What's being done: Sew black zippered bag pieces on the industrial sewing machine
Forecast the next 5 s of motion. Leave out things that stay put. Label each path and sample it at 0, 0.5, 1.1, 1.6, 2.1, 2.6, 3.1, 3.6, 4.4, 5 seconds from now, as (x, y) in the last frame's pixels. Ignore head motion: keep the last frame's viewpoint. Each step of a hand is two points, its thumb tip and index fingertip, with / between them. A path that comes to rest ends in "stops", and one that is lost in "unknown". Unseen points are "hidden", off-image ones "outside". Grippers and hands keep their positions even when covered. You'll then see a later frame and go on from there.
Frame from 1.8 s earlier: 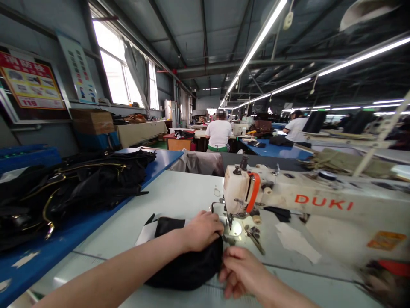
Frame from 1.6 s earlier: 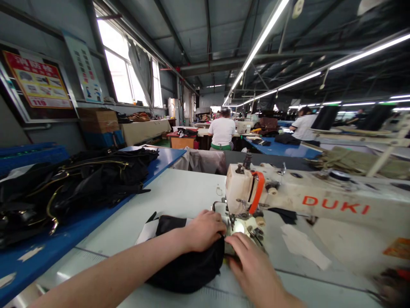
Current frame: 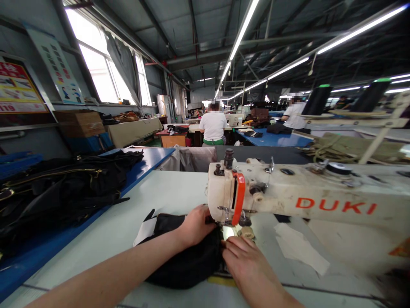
left hand: (214, 224)/(221, 218) (213, 224)/(220, 217) (214, 225)/(221, 218) (201, 232)/(209, 221) (194, 218)/(197, 221) (210, 227)/(213, 229) (215, 246)/(219, 245) (215, 249)/(218, 245) (217, 250)/(222, 247) (211, 262)/(224, 247)
right hand: (224, 260)/(224, 261) (224, 256)/(222, 255) (226, 255)/(222, 258) (231, 260)/(218, 261) (231, 263)/(219, 264) (233, 262)/(219, 263) (230, 270)/(216, 268) (230, 274)/(216, 268) (230, 281)/(214, 274) (239, 265)/(225, 267)

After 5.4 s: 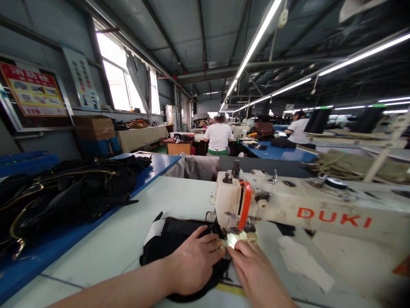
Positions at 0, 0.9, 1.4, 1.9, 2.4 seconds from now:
black zippered bag piece: (184, 256) (184, 256) (184, 255) (184, 253) (187, 242)
left hand: (216, 267)/(228, 253) (214, 266)/(228, 253) (215, 266)/(228, 254) (214, 260)/(228, 249) (215, 244)/(226, 242)
right hand: (238, 258)/(227, 256) (240, 264)/(227, 264) (239, 269)/(226, 270) (238, 264)/(228, 266) (238, 262)/(228, 261)

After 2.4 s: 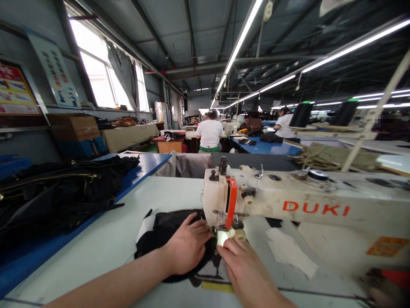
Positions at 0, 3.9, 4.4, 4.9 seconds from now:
black zippered bag piece: (176, 244) outside outside outside
left hand: (206, 243)/(217, 239) outside outside/(94, 304) unknown
right hand: (228, 259)/(218, 259) (200, 295)/(191, 269) (193, 298)/(189, 278) outside

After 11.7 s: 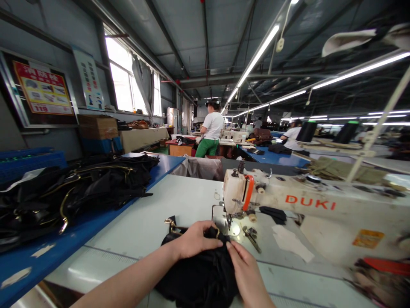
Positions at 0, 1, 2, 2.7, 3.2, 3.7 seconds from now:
black zippered bag piece: (197, 269) (194, 248) stops
white label strip: hidden hidden hidden (297, 236) (295, 231) (289, 224)
left hand: (223, 245)/(220, 239) (219, 228)/(218, 227) stops
right hand: (227, 241)/(222, 242) (302, 239)/(295, 238) (307, 258)/(302, 253) (312, 246)/(305, 252) (310, 236)/(301, 235) (297, 226)/(306, 241)

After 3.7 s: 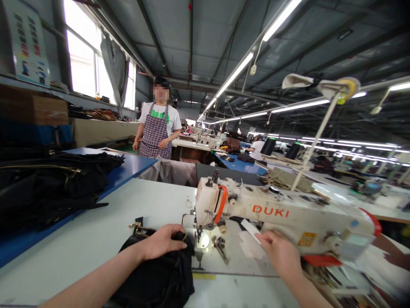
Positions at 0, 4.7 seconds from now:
black zippered bag piece: (157, 270) (154, 242)

